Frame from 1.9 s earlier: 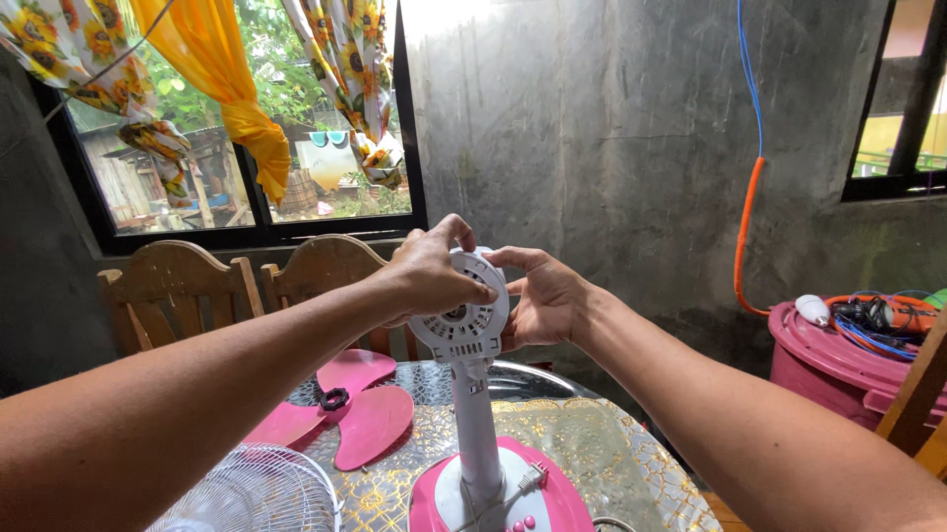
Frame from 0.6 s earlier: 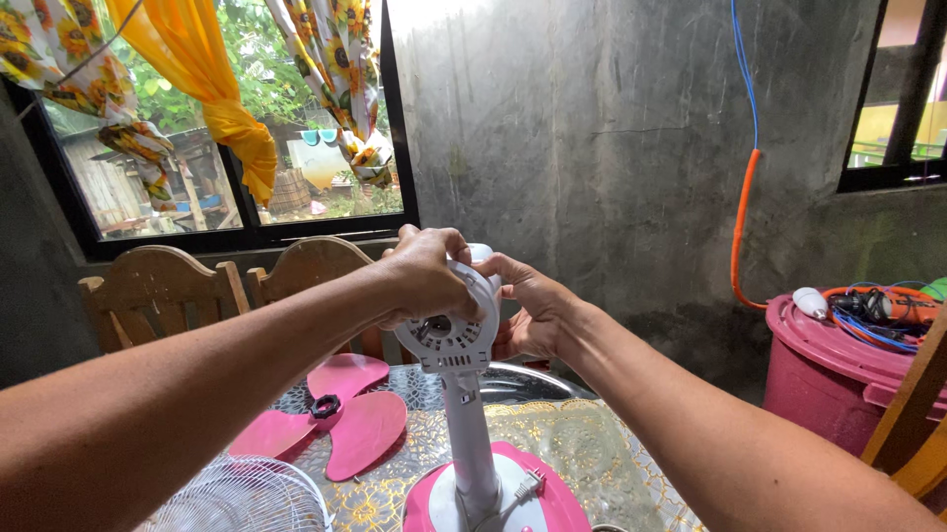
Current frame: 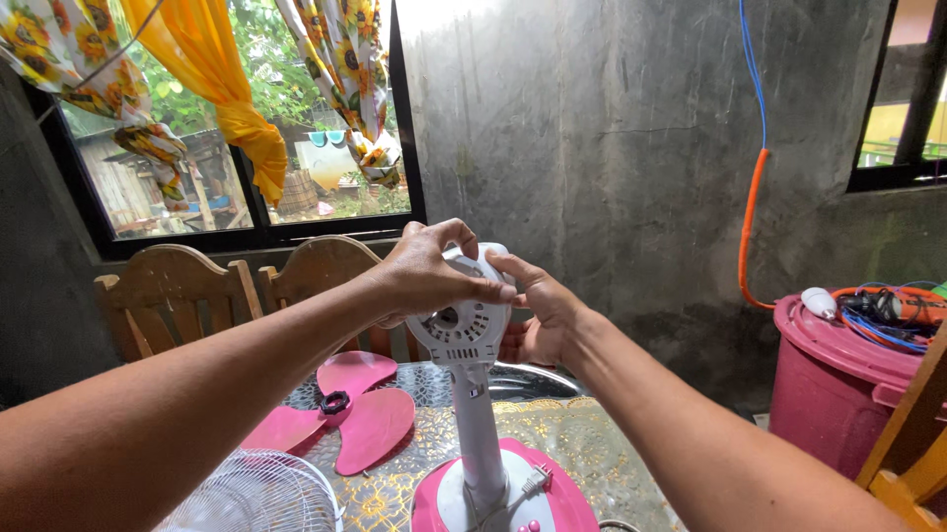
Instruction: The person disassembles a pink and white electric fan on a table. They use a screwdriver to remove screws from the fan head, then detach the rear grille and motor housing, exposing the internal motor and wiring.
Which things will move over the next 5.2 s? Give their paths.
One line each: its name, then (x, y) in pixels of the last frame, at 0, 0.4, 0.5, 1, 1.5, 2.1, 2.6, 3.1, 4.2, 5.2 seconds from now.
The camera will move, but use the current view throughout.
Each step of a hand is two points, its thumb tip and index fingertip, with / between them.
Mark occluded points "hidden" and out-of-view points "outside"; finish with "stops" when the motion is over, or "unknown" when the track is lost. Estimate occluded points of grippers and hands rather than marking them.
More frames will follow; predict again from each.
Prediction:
pink and white electric fan body: (471, 390) (465, 387) (466, 387) (463, 393) (470, 392) (467, 395) (464, 408) (458, 411) stops
left hand: (502, 301)/(470, 262) (428, 254)/(415, 253) (400, 286)/(402, 284) (454, 353)/(448, 335) (427, 352)/(443, 336) (431, 360)/(439, 350) (426, 355)/(438, 350) (428, 360)/(442, 350) (452, 364)/(441, 349) (453, 369)/(443, 353)
right hand: (493, 254)/(483, 298) (518, 315)/(503, 322) (513, 336)/(505, 329) (494, 348)/(488, 340) (499, 347)/(499, 342) (492, 341)/(499, 334) (446, 358)/(524, 282) (445, 359)/(530, 282) (439, 357)/(494, 308) (448, 361)/(485, 314)

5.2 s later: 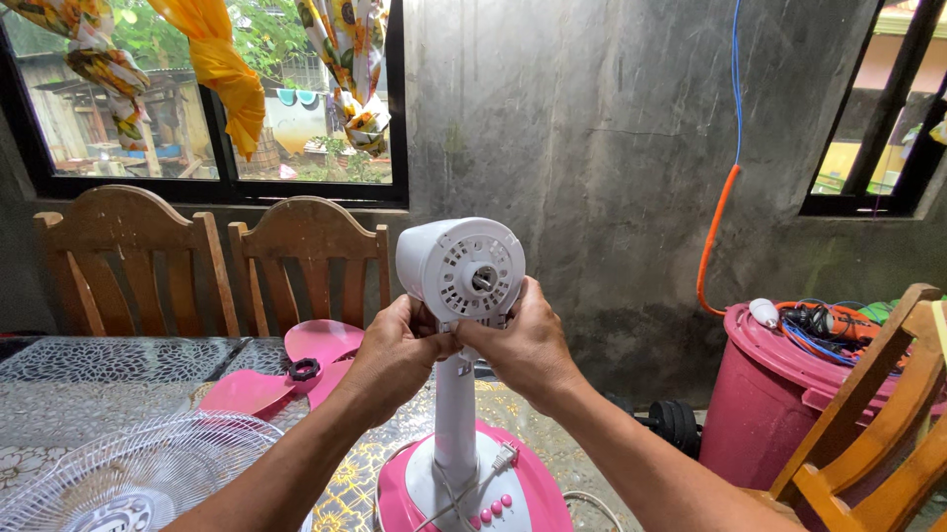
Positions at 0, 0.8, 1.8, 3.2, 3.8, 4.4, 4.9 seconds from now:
left hand: (456, 339)/(446, 324) (452, 334)/(441, 320) (453, 328)/(432, 320) (457, 349)/(442, 331) (441, 330)/(434, 329) (431, 318)/(424, 303) (466, 330)/(413, 277)
right hand: (457, 330)/(493, 288) (437, 324)/(503, 281) (473, 303)/(489, 298) (446, 336)/(493, 287) (450, 328)/(484, 286) (476, 336)/(473, 328) (474, 336)/(470, 325)

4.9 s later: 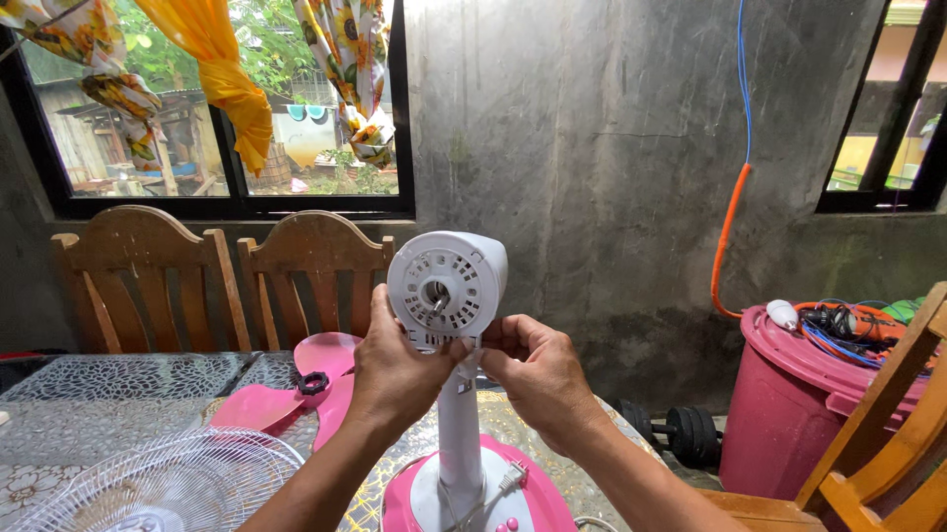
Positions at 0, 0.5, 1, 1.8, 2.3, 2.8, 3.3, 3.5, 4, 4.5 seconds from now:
left hand: (467, 343)/(413, 291) (462, 337)/(404, 284) (457, 335)/(407, 281) (451, 246)/(413, 207) (501, 299)/(473, 236) (497, 295)/(482, 235) (446, 277)/(435, 218) (433, 313)/(379, 239) (475, 337)/(402, 245) (476, 339)/(407, 252)
right hand: (476, 349)/(472, 338) (478, 344)/(474, 339) (476, 344)/(472, 339) (464, 340)/(475, 322) (453, 337)/(475, 329) (460, 336)/(475, 334) (491, 337)/(482, 333) stops

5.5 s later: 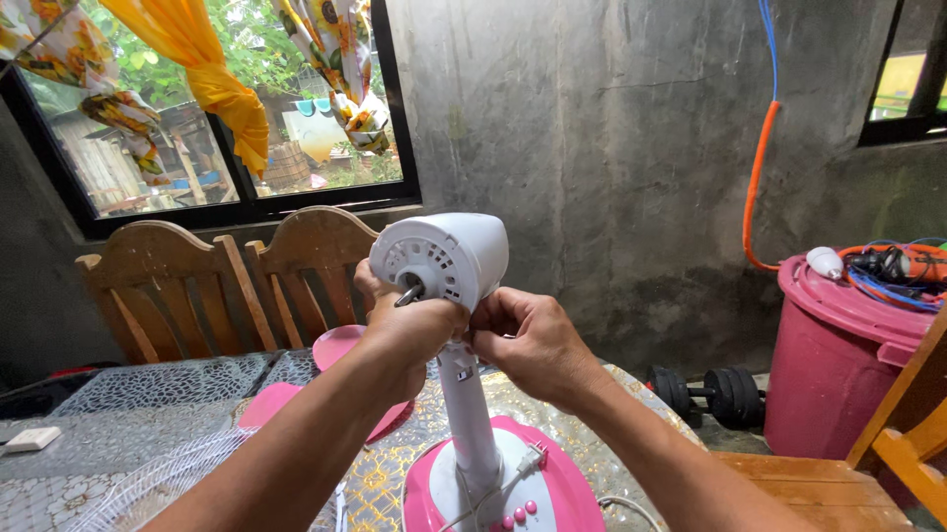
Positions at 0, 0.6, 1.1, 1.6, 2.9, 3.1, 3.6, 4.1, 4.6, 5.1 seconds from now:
left hand: (462, 316)/(395, 263) (461, 316)/(390, 271) (461, 317)/(394, 271) (464, 316)/(413, 285) (456, 325)/(408, 294) (460, 327)/(442, 307) (458, 330)/(431, 304) (459, 323)/(420, 296) (459, 323)/(413, 293) (461, 328)/(420, 310)
right hand: (471, 337)/(470, 334) (467, 333)/(461, 327) (464, 335)/(462, 328) (469, 341)/(477, 311) (462, 350)/(458, 337) stops

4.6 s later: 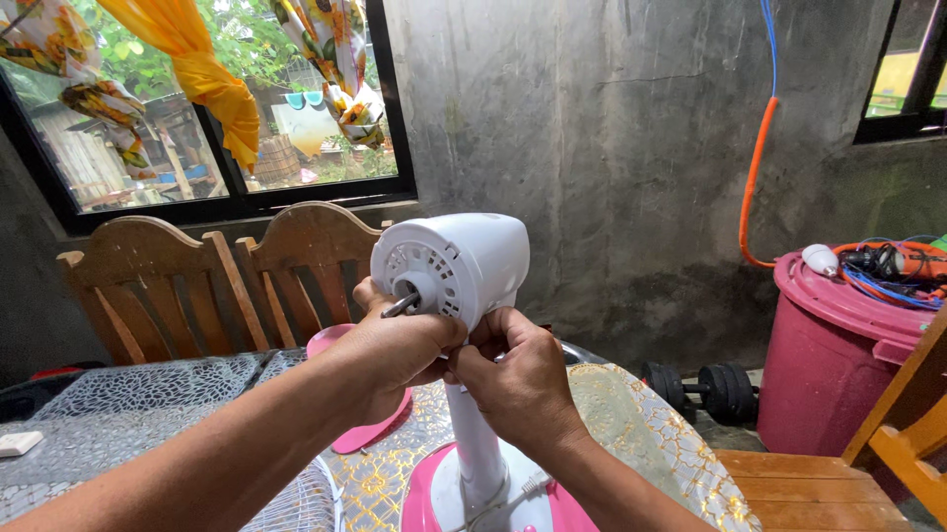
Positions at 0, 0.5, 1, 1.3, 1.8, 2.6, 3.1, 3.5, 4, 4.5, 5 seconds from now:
pink and white electric fan body: (468, 389) (468, 393) (458, 388) (457, 380) (465, 376) (454, 373) stops
left hand: (462, 331)/(413, 298) (464, 336)/(419, 316) (451, 335)/(449, 331) (460, 331)/(428, 307) (437, 324)/(434, 316) (383, 278)/(428, 305) (397, 282)/(436, 294) (416, 283)/(441, 293) (415, 279)/(461, 290) (414, 286)/(432, 310) (403, 286)/(436, 312)
right hand: (458, 352)/(459, 345) (459, 358)/(465, 348) (437, 359)/(462, 342) (454, 332)/(469, 314) (475, 323)/(488, 301) (426, 327)/(519, 275) (418, 327)/(515, 276) (426, 324)/(518, 274) (421, 328)/(482, 290) (437, 326)/(491, 276) (429, 331)/(520, 265)

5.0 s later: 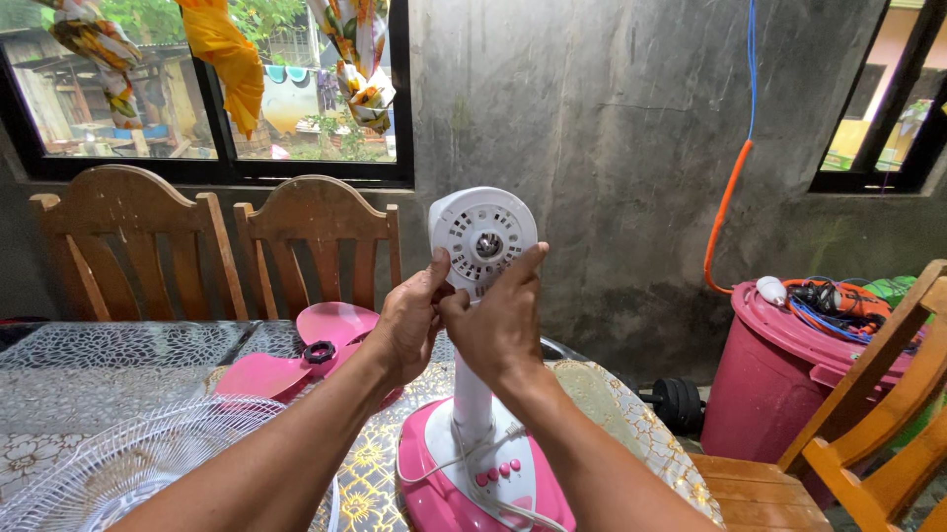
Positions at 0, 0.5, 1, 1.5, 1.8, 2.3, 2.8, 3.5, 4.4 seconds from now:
left hand: (438, 254)/(461, 283) (438, 254)/(451, 273) (444, 255)/(455, 274) (462, 294)/(454, 275) (465, 293)/(448, 274) (462, 295)/(434, 278) (468, 293)/(443, 276) (453, 265)/(457, 279) (450, 246)/(467, 279)
right hand: (458, 298)/(546, 249) (448, 292)/(530, 251) (463, 297)/(530, 252) (470, 296)/(531, 250) (471, 296)/(521, 257) (471, 294)/(513, 263) (467, 296)/(510, 270) (484, 306)/(509, 295) (478, 301)/(505, 293)

